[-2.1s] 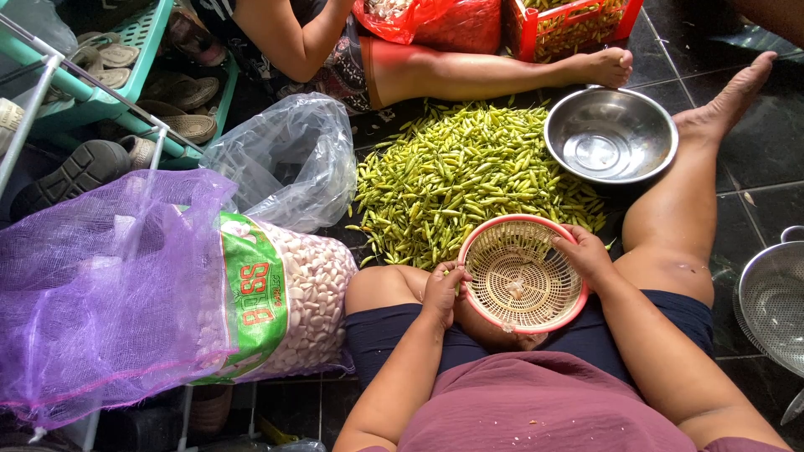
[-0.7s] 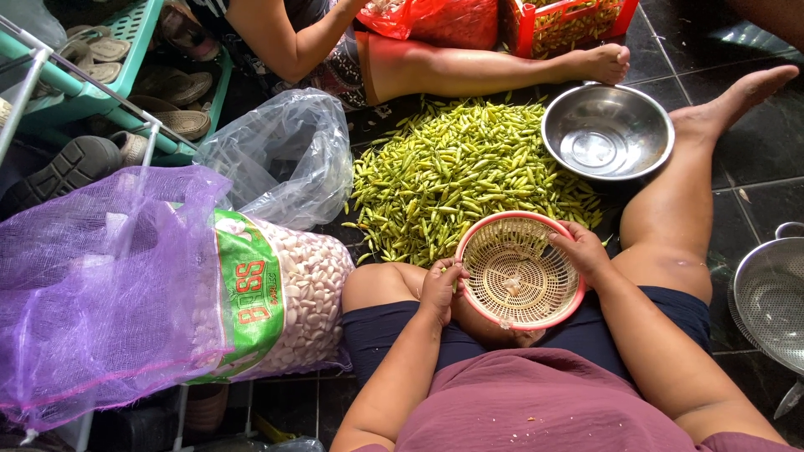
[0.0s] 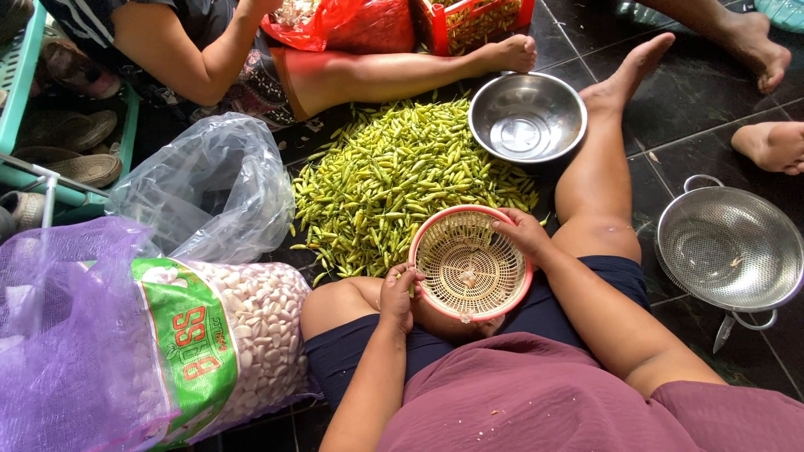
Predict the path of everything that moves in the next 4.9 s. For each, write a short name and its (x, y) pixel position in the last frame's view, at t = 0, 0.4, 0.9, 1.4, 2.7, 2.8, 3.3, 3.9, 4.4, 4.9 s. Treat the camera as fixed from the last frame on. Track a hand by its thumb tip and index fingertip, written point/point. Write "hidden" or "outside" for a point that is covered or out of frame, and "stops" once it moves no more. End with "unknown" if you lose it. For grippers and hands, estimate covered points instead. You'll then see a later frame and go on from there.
handful of green chilies: hidden (413, 281) (443, 274) (455, 279) (454, 275) (452, 275) (441, 278) (443, 279) (445, 282) (441, 267)
left hand: (413, 268)/(409, 265) (415, 266)/(412, 261) (449, 259)/(446, 248) (461, 267)/(460, 259) (463, 270)/(460, 259) (464, 272)/(459, 259) (458, 275)/(449, 267) (462, 281)/(450, 266) (444, 263)/(447, 259) (441, 253)/(445, 255)
right hand: (490, 226)/(494, 210) (494, 229)/(497, 210) (504, 230)/(508, 211) (504, 229)/(504, 217) (503, 229)/(503, 216) (507, 228)/(509, 213) (466, 256)/(469, 241) (460, 261)/(463, 266) (452, 212)/(466, 219) (458, 257)/(463, 258)

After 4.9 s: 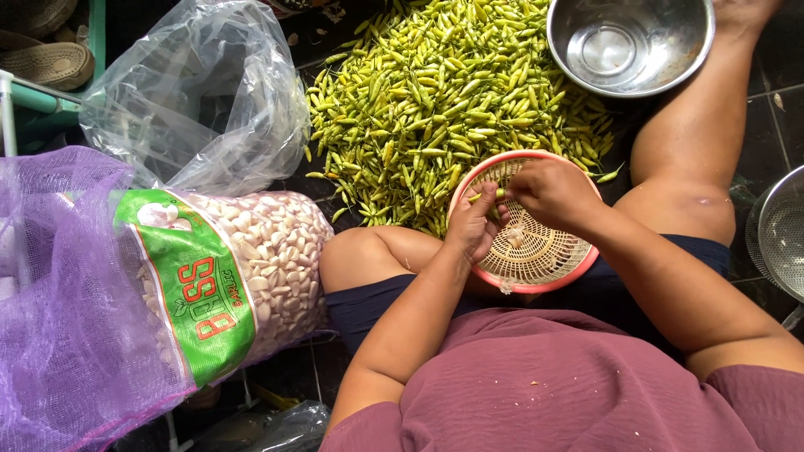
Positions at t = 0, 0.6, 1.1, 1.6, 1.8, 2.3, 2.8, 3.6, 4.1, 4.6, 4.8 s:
handful of green chilies: (485, 200) (485, 213) (465, 204) (486, 208) (490, 208) (498, 216) (502, 220) (474, 212) (494, 209) (496, 226) (490, 228)
left hand: (489, 184)/(492, 186) (491, 197)/(490, 192) (482, 187)/(479, 183) (506, 208)/(499, 199) (506, 210)/(501, 198) (516, 219)/(516, 211) (518, 227)/(518, 223) (484, 195)/(483, 186) (514, 207)/(508, 210) (498, 208)/(503, 204) (497, 207)/(496, 207)
right hand: (514, 194)/(519, 196) (459, 142)/(465, 129) (479, 144)/(476, 133) (500, 201)/(500, 187) (509, 199)/(512, 196) (523, 185)/(520, 188) (510, 196)/(519, 201) (469, 141)/(478, 141) (511, 194)/(513, 193) (479, 122)/(483, 114) (485, 120)/(490, 119)

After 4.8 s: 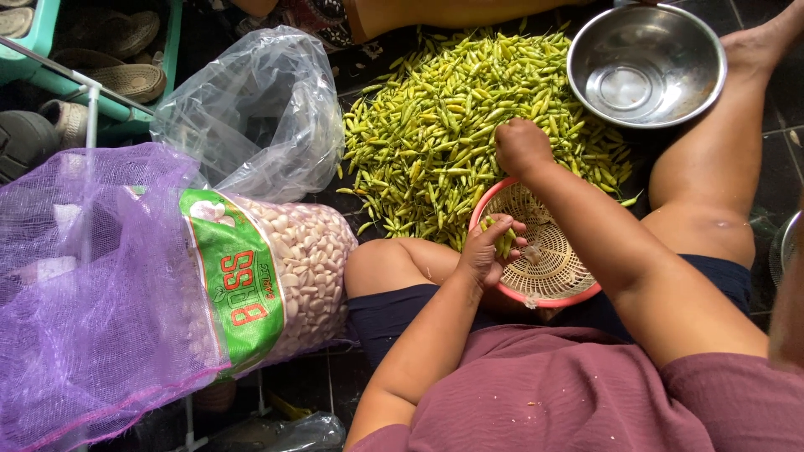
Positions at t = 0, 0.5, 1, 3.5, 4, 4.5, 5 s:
steel colander with two handles: (786, 245) (786, 245) (786, 245) hidden hidden outside (659, 238)
handful of green chilies: (501, 237) (500, 227) (499, 235) (512, 233) (519, 238) (638, 221) (622, 228)
left hand: (508, 217)/(508, 219) (521, 228)/(513, 219) (504, 220)/(511, 211) (509, 212)/(515, 208) (518, 218)/(523, 213) (627, 214)/(645, 176) (582, 245)/(546, 189)
right hand: (499, 143)/(504, 143) (518, 210)/(517, 210) (536, 156)/(531, 152) unknown

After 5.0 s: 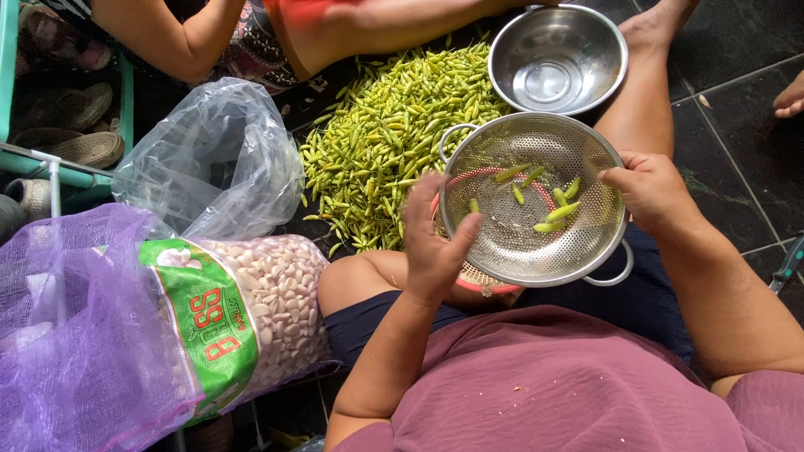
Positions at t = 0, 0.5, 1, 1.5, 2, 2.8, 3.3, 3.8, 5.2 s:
steel colander with two handles: (534, 200) (441, 215) (385, 203) (400, 203) (387, 209) (343, 181) (385, 193) (384, 192) (366, 188)
shiny steel bowl: (558, 60) (552, 57) (605, 43) (781, 155) (770, 182) (692, 180) stops
handful of green chilies: (540, 201) (454, 215) (395, 200) (411, 200) (398, 202) (353, 184) (394, 201) (389, 197) (369, 189)
left hand: (480, 220)/(440, 175) (394, 244)/(382, 222) (353, 246)/(353, 235) (364, 245)/(364, 231) (352, 251)/(354, 238) (313, 219)/(309, 219) (335, 211)/(331, 205) (319, 197)/(305, 198) (474, 199)/(480, 203)
right hand: (605, 176)/(593, 171) (550, 123)/(557, 82) (611, 105)/(611, 108) (737, 206)/(743, 209) (742, 231)/(746, 234) (590, 117)/(601, 96) (434, 149)/(426, 135) (418, 142)/(419, 139) (460, 151)/(464, 144)

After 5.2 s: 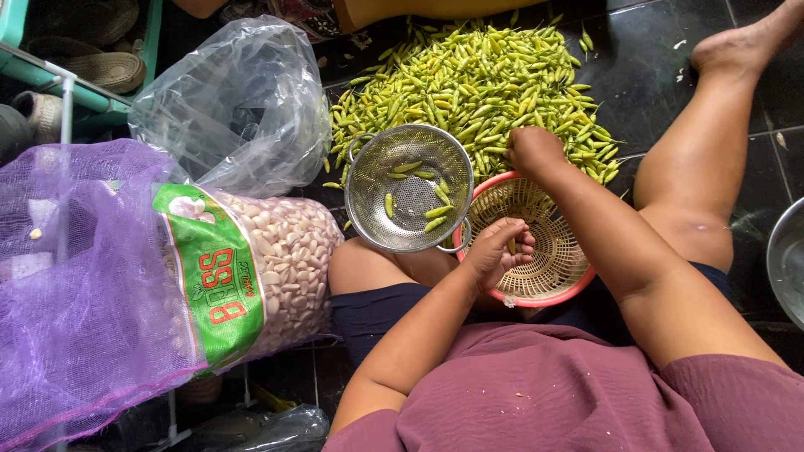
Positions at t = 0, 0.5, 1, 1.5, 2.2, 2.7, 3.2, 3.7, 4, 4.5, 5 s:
few green chilies: (511, 245) (509, 213) (509, 227) (514, 247) (511, 238) (435, 197) (390, 211) stops
left hand: (520, 222)/(525, 226) (518, 211)/(514, 208) (515, 220)/(514, 221) (522, 225)/(519, 228) (526, 230)/(526, 231) (454, 195)/(443, 177) (524, 224)/(523, 215) (516, 225)/(520, 224) (517, 223)/(516, 223) (506, 212)/(514, 223) (511, 227)/(512, 225)
right hand: (507, 158)/(512, 152) (530, 220)/(527, 215) (537, 221)/(532, 224) (516, 136)/(518, 131) (527, 211)/(531, 212) (515, 160)/(520, 162) (523, 214)/(521, 209) (487, 176)/(498, 172) (499, 155)/(509, 158) (535, 235)/(534, 238) (490, 162)/(486, 155)

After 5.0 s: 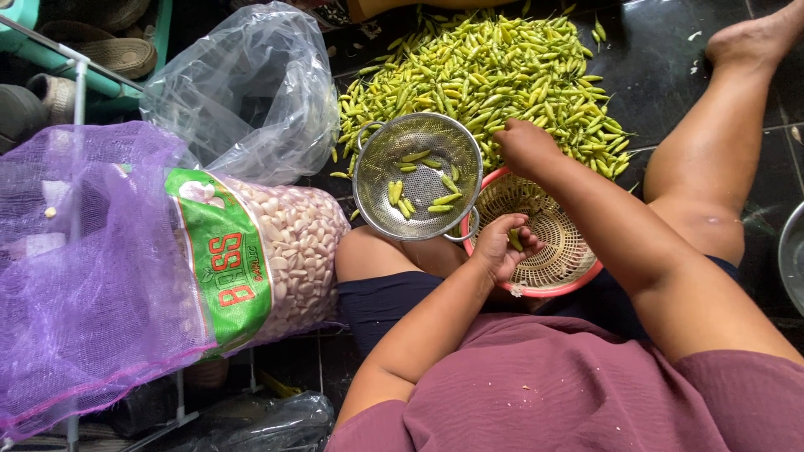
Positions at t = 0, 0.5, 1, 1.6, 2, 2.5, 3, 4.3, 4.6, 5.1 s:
handful of green chilies: (515, 239) (515, 217) (518, 234) (514, 223) (522, 236) (524, 233) (522, 235) (520, 231) (521, 241) (522, 241)
left hand: (521, 217)/(523, 216) (525, 203)/(520, 205) (519, 216)/(518, 211) (516, 200)/(515, 205) (524, 214)/(523, 208) (522, 211)/(520, 208) (519, 207)/(525, 218) (522, 205)/(520, 207) (522, 209)/(524, 219) (535, 224)/(526, 219)
right hand: (501, 152)/(498, 145) (527, 197)/(522, 195) (500, 162)/(504, 152) (532, 202)/(531, 203) (516, 172)/(519, 178) (514, 158)/(523, 161) (542, 219)/(544, 220) (537, 199)/(536, 199) (544, 227)/(543, 228) (525, 140)/(523, 135)

